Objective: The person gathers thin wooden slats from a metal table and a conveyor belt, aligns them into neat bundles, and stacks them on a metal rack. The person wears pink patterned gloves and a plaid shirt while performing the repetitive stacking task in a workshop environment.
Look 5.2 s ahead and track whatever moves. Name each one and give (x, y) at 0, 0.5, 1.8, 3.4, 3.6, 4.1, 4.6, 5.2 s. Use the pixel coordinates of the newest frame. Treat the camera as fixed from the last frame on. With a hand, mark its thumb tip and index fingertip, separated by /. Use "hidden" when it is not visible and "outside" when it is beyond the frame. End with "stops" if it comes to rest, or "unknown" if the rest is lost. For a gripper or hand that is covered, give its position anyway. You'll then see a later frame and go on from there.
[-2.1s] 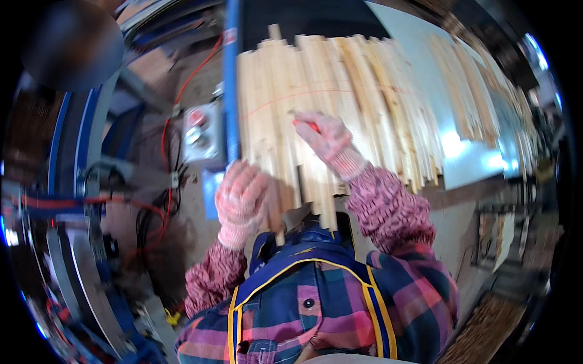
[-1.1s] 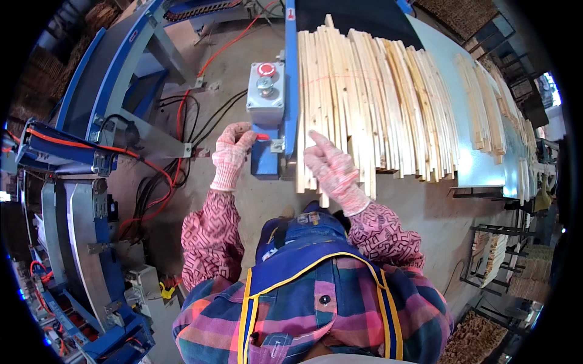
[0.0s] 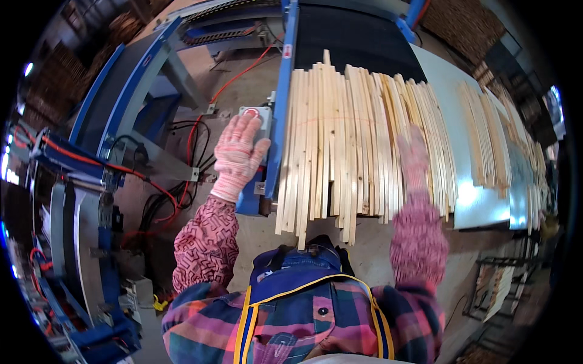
wide bundle of wooden slats: (483, 136) (483, 136) (485, 139) (478, 153) (452, 147) (369, 120) (380, 110) (380, 110)
left hand: (260, 141)/(253, 121) (279, 150)/(261, 123) (497, 164)/(491, 149) (476, 168)/(461, 164) (440, 164)/(419, 162) (393, 177)/(382, 166) (462, 211)/(468, 203) (457, 275)/(454, 271)
right hand: (398, 139)/(409, 128) (433, 226)/(440, 214) (507, 168)/(511, 160) (507, 170)/(498, 173) (490, 161)/(481, 158) (408, 134)/(408, 121) (433, 222)/(434, 211) (452, 290)/(450, 291)

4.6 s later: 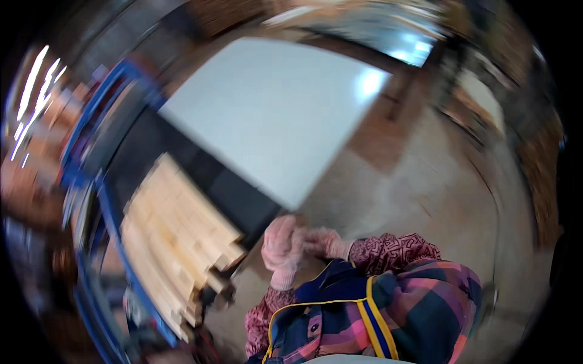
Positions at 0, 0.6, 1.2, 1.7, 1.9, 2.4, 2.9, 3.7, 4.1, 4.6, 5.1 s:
narrow bundle of wooden slats: hidden (476, 89) (476, 89) (476, 89) (476, 89) (472, 88) (485, 85) (441, 26) (398, 33) (327, 37) (296, 45)
left hand: (300, 233)/(294, 221) (429, 207)/(424, 204) (410, 131)/(407, 132) (462, 87)/(451, 80) (465, 90)/(453, 82) (460, 98)/(455, 102) (487, 92)/(479, 91) (463, 50)/(445, 44) (418, 40)/(401, 46) (348, 48)/(339, 54) (316, 55)/(303, 50)
right hand: (307, 250)/(302, 236) (440, 223)/(442, 219) (460, 150)/(461, 151) (479, 124)/(482, 126) (483, 105)/(487, 107) (479, 94)/(484, 98) (496, 98)/(493, 102) (457, 43)/(448, 37) (403, 33)/(394, 31) (334, 43)/(328, 43) (312, 38)/(309, 39)

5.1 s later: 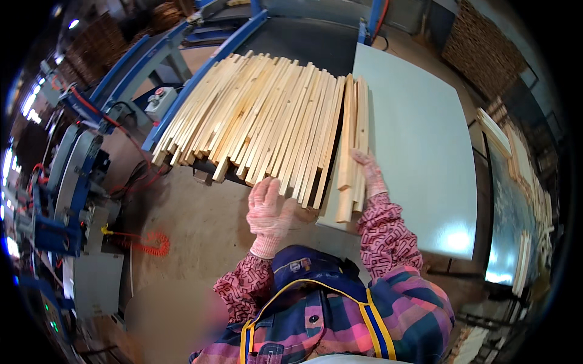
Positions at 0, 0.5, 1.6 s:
left hand: (289, 202)/(276, 182) (250, 173)/(241, 154) (170, 101)/(161, 88)
right hand: (353, 154)/(358, 146) (387, 170)/(394, 161) (354, 216)/(373, 209)

